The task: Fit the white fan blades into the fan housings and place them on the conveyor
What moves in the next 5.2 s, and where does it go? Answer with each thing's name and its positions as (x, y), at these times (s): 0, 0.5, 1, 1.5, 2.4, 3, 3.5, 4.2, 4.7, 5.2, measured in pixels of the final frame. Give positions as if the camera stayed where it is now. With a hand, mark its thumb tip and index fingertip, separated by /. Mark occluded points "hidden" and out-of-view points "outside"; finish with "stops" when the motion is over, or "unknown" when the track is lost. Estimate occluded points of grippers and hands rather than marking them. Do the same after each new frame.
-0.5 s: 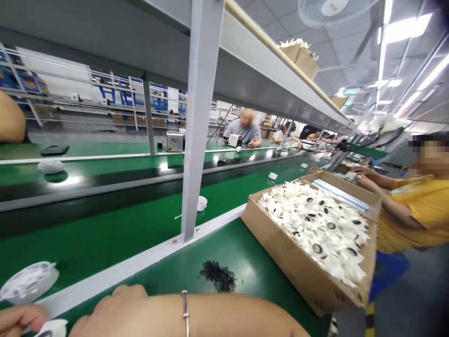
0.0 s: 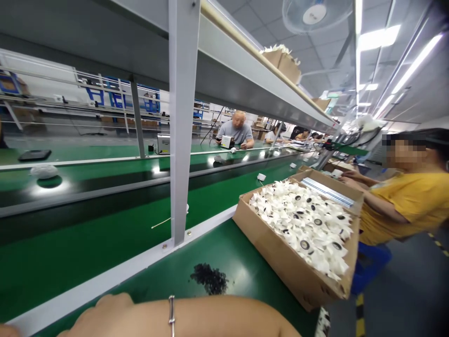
white fan housing with wire: (194, 205) (194, 205) (175, 213) (152, 223) outside outside (110, 249) (72, 266) stops

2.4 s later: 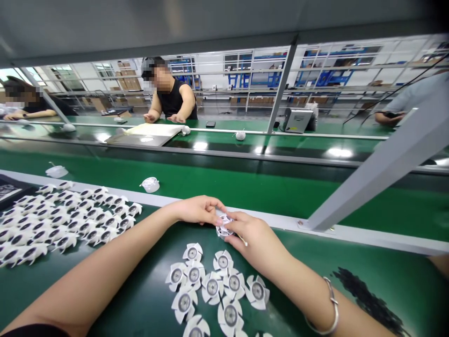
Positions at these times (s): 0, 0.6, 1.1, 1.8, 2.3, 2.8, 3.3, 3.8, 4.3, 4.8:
white fan housing with wire: (224, 225) (224, 227) (260, 194) (243, 192) stops
white fan blade: (192, 253) (192, 253) (201, 246) (212, 237) stops
left hand: (224, 224)/(227, 216) (219, 228)/(222, 217) (204, 251)/(209, 227) (217, 233)/(208, 227) stops
right hand: (228, 236)/(220, 227) (230, 241)/(227, 234) (261, 210)/(261, 207) (255, 245)/(255, 246) (251, 238)/(242, 220) (260, 224)/(264, 199) (268, 213)/(259, 194) (265, 218)/(257, 221) (273, 216)/(265, 210) (282, 215)/(277, 219)

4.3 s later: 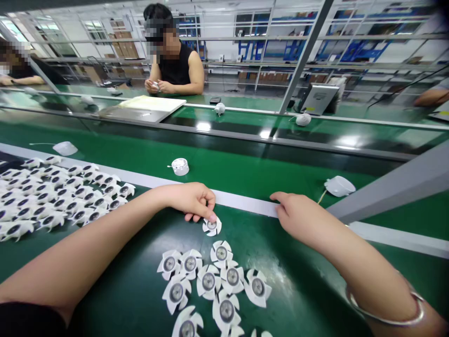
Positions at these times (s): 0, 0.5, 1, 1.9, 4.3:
white fan housing with wire: (340, 186) (340, 186) (310, 179) (251, 225) (255, 196)
left hand: (217, 222)/(205, 215) (217, 222)/(205, 215) (218, 222)/(205, 215) (213, 231)/(208, 216) (210, 228)/(224, 197)
right hand: (280, 206)/(271, 198) (291, 206)/(283, 210) (298, 204)/(285, 206) (259, 232)/(257, 212) (267, 195)/(268, 192)

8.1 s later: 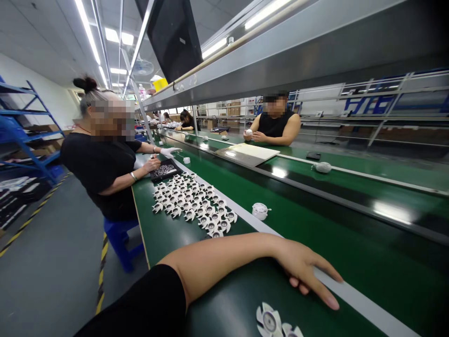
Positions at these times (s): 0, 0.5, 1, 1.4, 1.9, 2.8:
white fan housing with wire: hidden hidden outside outside (444, 289) hidden
left hand: (330, 311)/(345, 284) (332, 314)/(343, 284) (332, 313)/(342, 281) (341, 313)/(342, 280) (344, 302)/(340, 265) outside/(426, 285)

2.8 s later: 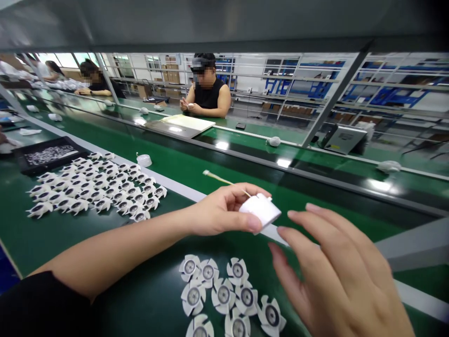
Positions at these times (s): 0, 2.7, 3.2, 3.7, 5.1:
white fan housing with wire: hidden (302, 199) (302, 199) (302, 199) (274, 203)

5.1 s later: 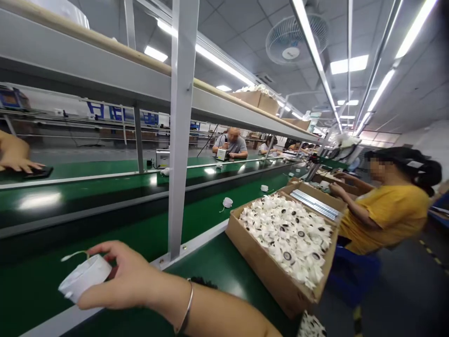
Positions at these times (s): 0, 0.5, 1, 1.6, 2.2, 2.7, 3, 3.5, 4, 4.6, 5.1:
white fan housing with wire: (86, 278) (75, 305) outside outside (66, 312) (51, 276) stops
white fan housing with wire: (227, 202) (227, 202) (227, 202) (227, 202) (227, 202) (227, 202) (227, 202) (227, 202) (216, 232) (196, 284) (209, 283)
white fan blade: outside outside outside outside outside outside outside outside outside (73, 329) (91, 328)

